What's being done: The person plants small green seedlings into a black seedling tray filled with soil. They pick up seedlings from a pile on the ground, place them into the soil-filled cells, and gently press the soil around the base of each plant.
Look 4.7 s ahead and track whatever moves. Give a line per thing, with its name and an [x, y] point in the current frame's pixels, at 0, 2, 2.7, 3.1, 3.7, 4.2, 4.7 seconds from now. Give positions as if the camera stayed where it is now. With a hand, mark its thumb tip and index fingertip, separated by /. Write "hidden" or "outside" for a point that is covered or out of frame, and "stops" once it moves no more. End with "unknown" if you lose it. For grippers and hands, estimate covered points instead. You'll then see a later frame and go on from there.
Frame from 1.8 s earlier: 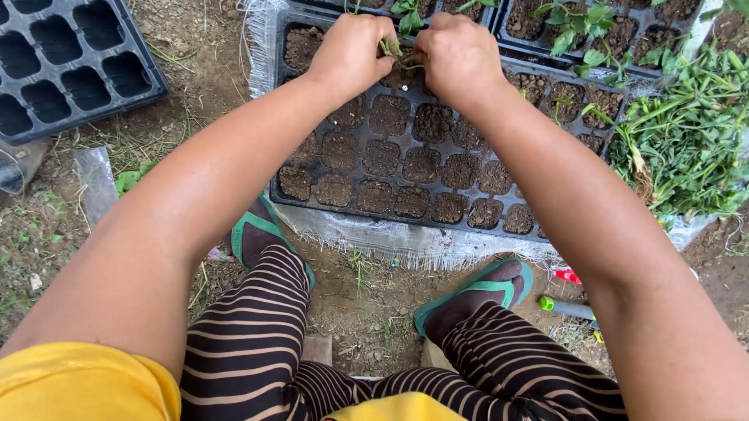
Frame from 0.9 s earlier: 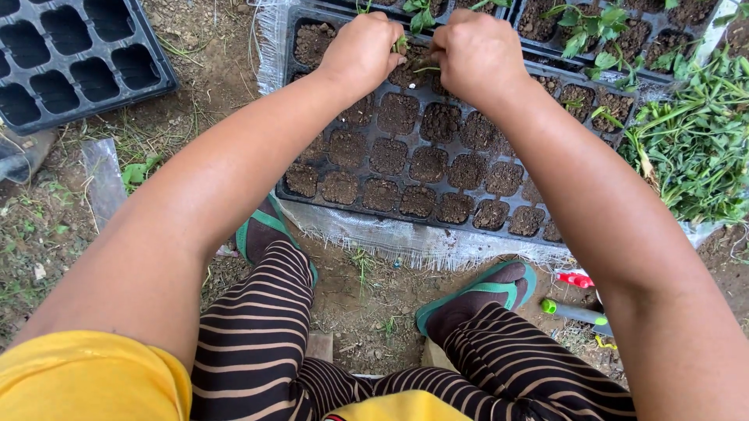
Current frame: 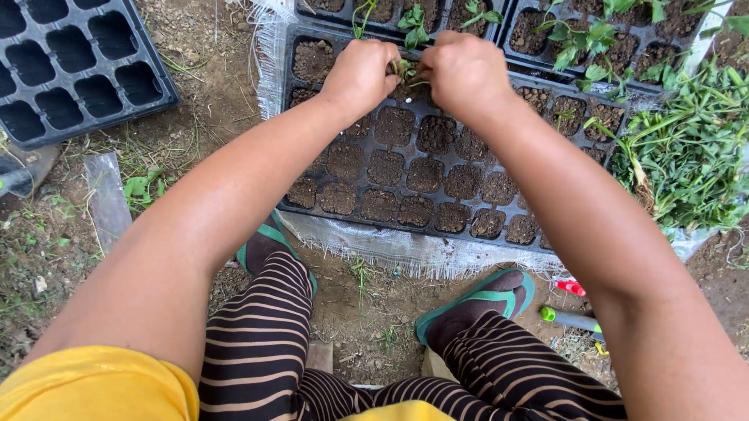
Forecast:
small wooden stick: hidden hidden [416, 92] [426, 72] [443, 41] [596, 188] [706, 292]
right hand: [435, 67]/[433, 70] [480, 60]/[468, 55] [436, 85]/[431, 86] [437, 63]/[432, 65] [469, 36]/[461, 39] [721, 172]/[718, 168] [721, 310]/[711, 303]

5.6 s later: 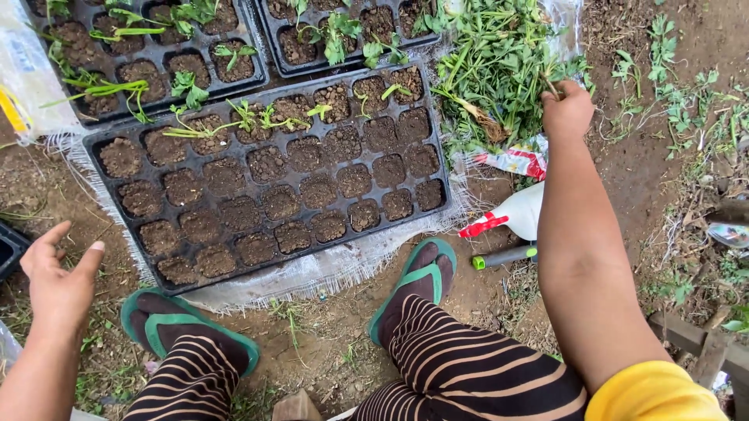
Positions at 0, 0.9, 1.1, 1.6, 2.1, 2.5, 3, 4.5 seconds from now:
green seedling with cut stalks: hidden [515, 77] [532, 78] [227, 143] outside [35, 166] [73, 161] [97, 152]
small wooden stick: [552, 88] [521, 82] [470, 92] [316, 124] [109, 167] [129, 158] [137, 164] [137, 156]
left hand: [99, 242]/[65, 223] [96, 240]/[65, 221] [90, 238]/[59, 219] [170, 249]/[170, 211] [16, 194]/[25, 184] [79, 164]/[74, 164] [105, 157]/[98, 156] [128, 152]/[119, 151]
right hand: [545, 91]/[554, 81] [516, 96]/[510, 85] [529, 95]/[536, 85] [272, 160]/[267, 138] [151, 170]/[124, 154] [155, 160]/[159, 155] [171, 166]/[168, 159] [154, 159]/[160, 157]

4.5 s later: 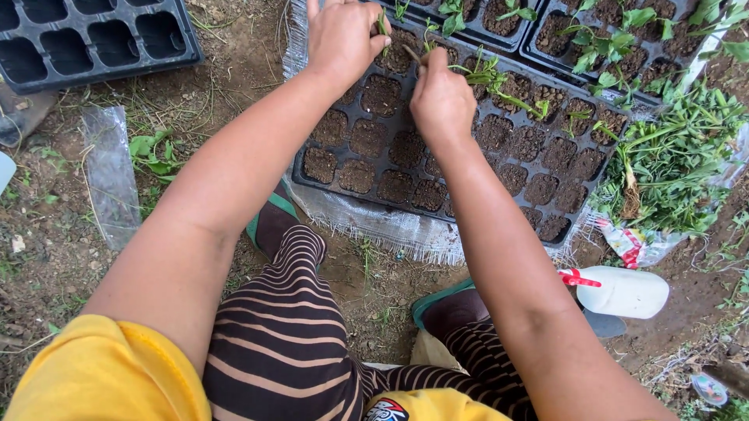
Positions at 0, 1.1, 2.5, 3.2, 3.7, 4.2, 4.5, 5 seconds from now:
small wooden stick: [412, 55] [400, 67] [401, 64] [415, 64] [620, 135] [649, 242] hidden hidden
left hand: [388, 42]/[385, 36] [386, 39]/[381, 38] [386, 52]/[386, 41] [384, 62]/[381, 41] [338, 120]/[320, 73] [293, 201]/[306, 190] [283, 195]/[303, 189] [297, 194]/[319, 191]
right hand: [427, 68]/[427, 68] [417, 77]/[417, 75] [418, 76]/[420, 73] [438, 69]/[433, 73] [667, 152]/[657, 150] [653, 256]/[648, 249] [663, 264]/[662, 265] [679, 217]/[670, 207]

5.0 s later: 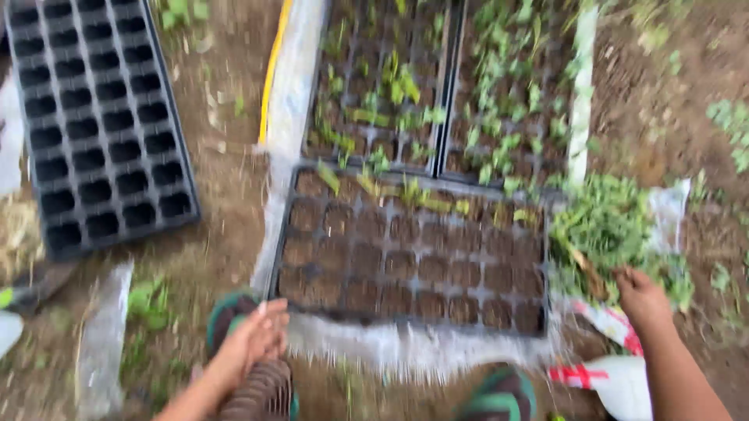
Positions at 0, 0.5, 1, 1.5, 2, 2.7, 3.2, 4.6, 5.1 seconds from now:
leafy seedling with long stem: hidden hidden hidden hidden hidden hidden [408, 208] [269, 169] [289, 154]
small wooden stick: hidden hidden hidden hidden [650, 256] [609, 257] hidden [318, 189] [306, 180]
left hand: [264, 309]/[286, 308] [252, 300]/[275, 298] [253, 291]/[277, 290] [258, 280]/[280, 280] [263, 273]/[284, 275] [264, 274]/[285, 276] [368, 245]/[379, 228] [272, 181]/[268, 175] [283, 171]/[281, 161]
right hand: [623, 278]/[614, 273] [611, 266]/[610, 245] [624, 260]/[625, 259] [616, 269]/[615, 270] [624, 261]/[627, 258] [598, 265]/[597, 270] [437, 240]/[436, 229] [332, 204]/[327, 197] [317, 189]/[317, 187]

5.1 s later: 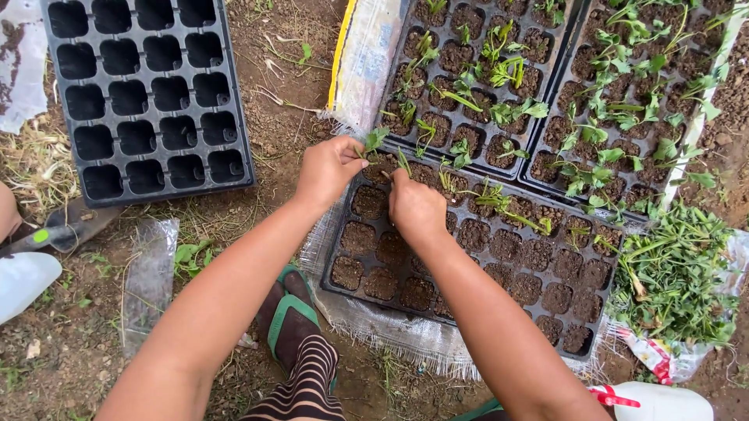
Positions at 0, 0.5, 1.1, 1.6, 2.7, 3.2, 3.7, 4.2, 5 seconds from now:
leafy seedling with long stem: [373, 143] [379, 143] [381, 146] [380, 147] [381, 150] [378, 150] [355, 151] stops
small wooden stick: [386, 175] [383, 174] [392, 172] [387, 172] [389, 185] [396, 184] [571, 253] [725, 314] [744, 291]
left hand: [365, 164]/[364, 151] [367, 161]/[365, 149] [370, 164]/[368, 152] [370, 167]/[369, 154] [370, 167]/[369, 155] [370, 171]/[368, 155] [370, 209]/[356, 176] [368, 223]/[353, 200] [377, 212]/[360, 189]
right hand: [398, 189]/[396, 185] [395, 187]/[395, 184] [403, 185]/[400, 182] [396, 184]/[394, 182] [399, 196]/[396, 194] [410, 198]/[407, 193] [687, 311]/[681, 302] [711, 323]/[703, 318] [739, 302]/[747, 281]

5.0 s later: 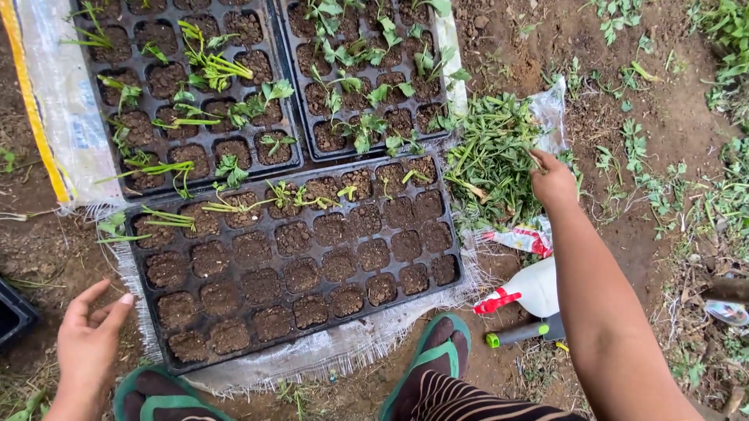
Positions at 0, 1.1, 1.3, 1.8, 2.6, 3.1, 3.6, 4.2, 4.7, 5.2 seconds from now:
dark green leafy seedling: hidden [404, 229] [256, 316] [95, 372] [116, 267] [127, 265] [103, 278] [115, 277] [112, 279] [108, 280]
small wooden stick: [535, 160] hidden hidden hidden [144, 287] [140, 287] [127, 290] [133, 291] [137, 298] [142, 293]
left hand: [130, 297]/[106, 282] [180, 354]/[187, 334] [211, 404]/[257, 387] [114, 367]/[128, 349] [112, 288]/[108, 271] [120, 283]/[116, 270] [105, 297]/[107, 290] [120, 297]/[118, 285] [109, 299]/[109, 288] [108, 303]/[107, 294]
right hand: [534, 172]/[534, 150] [426, 227]/[425, 215] [265, 351]/[256, 353] [153, 371]/[147, 362] [154, 293]/[160, 284] [151, 291]/[156, 285] [139, 293]/[145, 287] [147, 295]/[150, 290] [149, 302]/[154, 297] [154, 295]/[158, 291]

